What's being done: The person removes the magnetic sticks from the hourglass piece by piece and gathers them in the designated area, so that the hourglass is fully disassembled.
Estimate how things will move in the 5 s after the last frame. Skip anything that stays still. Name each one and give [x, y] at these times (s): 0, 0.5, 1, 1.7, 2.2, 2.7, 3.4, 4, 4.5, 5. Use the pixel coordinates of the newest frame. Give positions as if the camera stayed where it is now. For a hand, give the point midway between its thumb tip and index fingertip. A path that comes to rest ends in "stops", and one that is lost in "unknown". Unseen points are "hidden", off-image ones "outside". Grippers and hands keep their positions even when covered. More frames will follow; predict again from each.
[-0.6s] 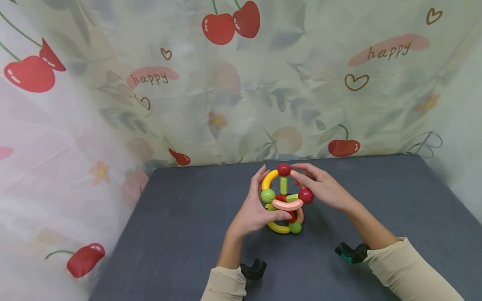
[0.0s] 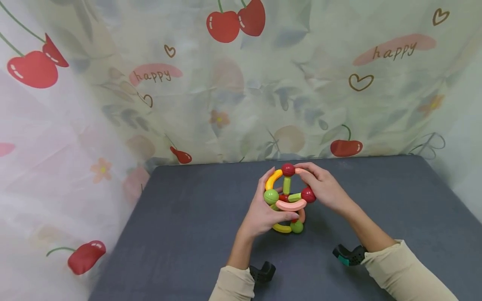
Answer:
pink curved magnetic stick: [303, 172] [311, 171] [355, 175] [385, 202] [393, 203] stops
red magnetic ball: [309, 195] [309, 195] [309, 195] [309, 195] [309, 195] [301, 192] [314, 172] [302, 166] stops
right hand: [292, 170] [298, 167] [345, 173] [378, 198] [311, 187] [292, 192] [302, 173] [297, 165] [298, 165] [295, 193]

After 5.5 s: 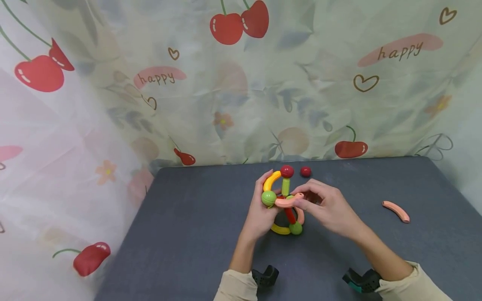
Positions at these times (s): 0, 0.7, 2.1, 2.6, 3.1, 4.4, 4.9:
pink curved magnetic stick: [289, 201] [349, 184] hidden [399, 211] stops
red magnetic ball: [287, 171] [287, 171] [287, 171] [285, 171] [286, 171] [323, 164] [323, 166]
right hand: [291, 199] [350, 185] [341, 182] [282, 170] [279, 172] [316, 162] [306, 160]

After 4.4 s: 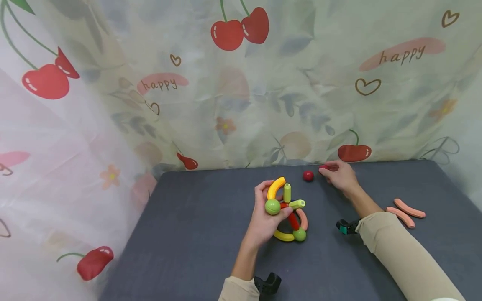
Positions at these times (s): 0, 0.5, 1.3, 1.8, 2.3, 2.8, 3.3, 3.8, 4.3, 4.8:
orange-yellow curved magnetic stick: [275, 186] [275, 186] [280, 188] [323, 170] [417, 193] [420, 207] [426, 210] stops
green magnetic ball: [273, 207] [273, 207] [273, 207] [273, 207] [273, 207] [273, 207] [273, 207] [278, 199] [323, 154] [337, 175]
left hand: [280, 192] [280, 193] [280, 192] [282, 195] [287, 199] [288, 201] [283, 199] [286, 199] stops
right hand: [319, 166] [308, 165] [284, 184] [325, 171] [421, 192] [425, 204] [327, 185] [274, 199] [318, 154] [332, 172]

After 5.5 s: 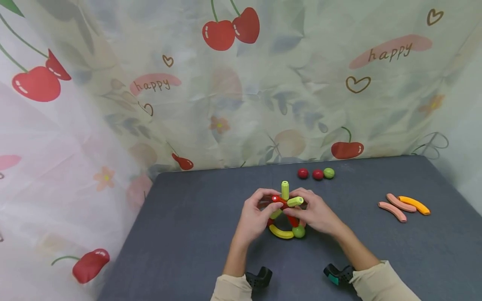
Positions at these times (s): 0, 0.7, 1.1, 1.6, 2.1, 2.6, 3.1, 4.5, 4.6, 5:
short red magnetic stick: [277, 200] [205, 216] [193, 223] stops
short green magnetic stick: [285, 190] [285, 190] [285, 190] [285, 190] [283, 191] [228, 193] [190, 210] [190, 218] stops
short green magnetic stick: [295, 201] [295, 201] [295, 201] [295, 201] [295, 201] [295, 201] [295, 201] [291, 200] [281, 199] [221, 212]
left hand: [279, 196] [205, 212] [193, 218] [259, 188] [286, 183] [229, 186] [191, 205] [292, 193] [283, 191] [222, 208]

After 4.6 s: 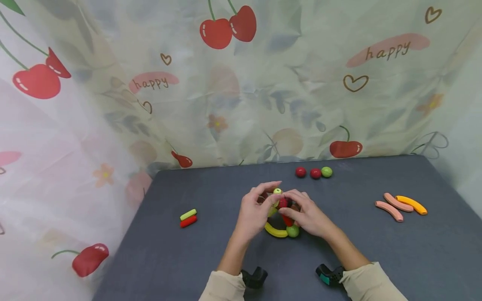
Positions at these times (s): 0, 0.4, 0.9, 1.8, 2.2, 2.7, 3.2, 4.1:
short green magnetic stick: [276, 196] [218, 209] [193, 227] stops
red magnetic ball: [282, 203] [282, 203] [282, 203] [280, 204] [279, 207] [287, 202] [323, 180] [337, 176]
left hand: [279, 189] [219, 205] [191, 225] [272, 212] stops
right hand: [277, 203] [277, 203] [277, 203] [273, 204] [272, 208] [278, 202] [317, 176] [290, 220]

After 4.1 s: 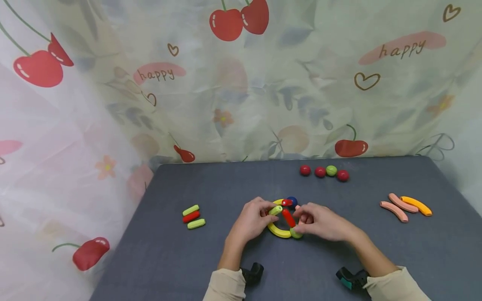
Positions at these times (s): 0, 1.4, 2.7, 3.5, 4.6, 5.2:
short green magnetic stick: [276, 211] hidden hidden [208, 208] stops
short red magnetic stick: [289, 218] [289, 218] [217, 203] [214, 214] stops
short red magnetic stick: [287, 202] [287, 202] [287, 202] [287, 202] [214, 194] [215, 197]
left hand: [277, 211] [227, 193] [217, 200] [269, 198] [214, 189] [253, 193]

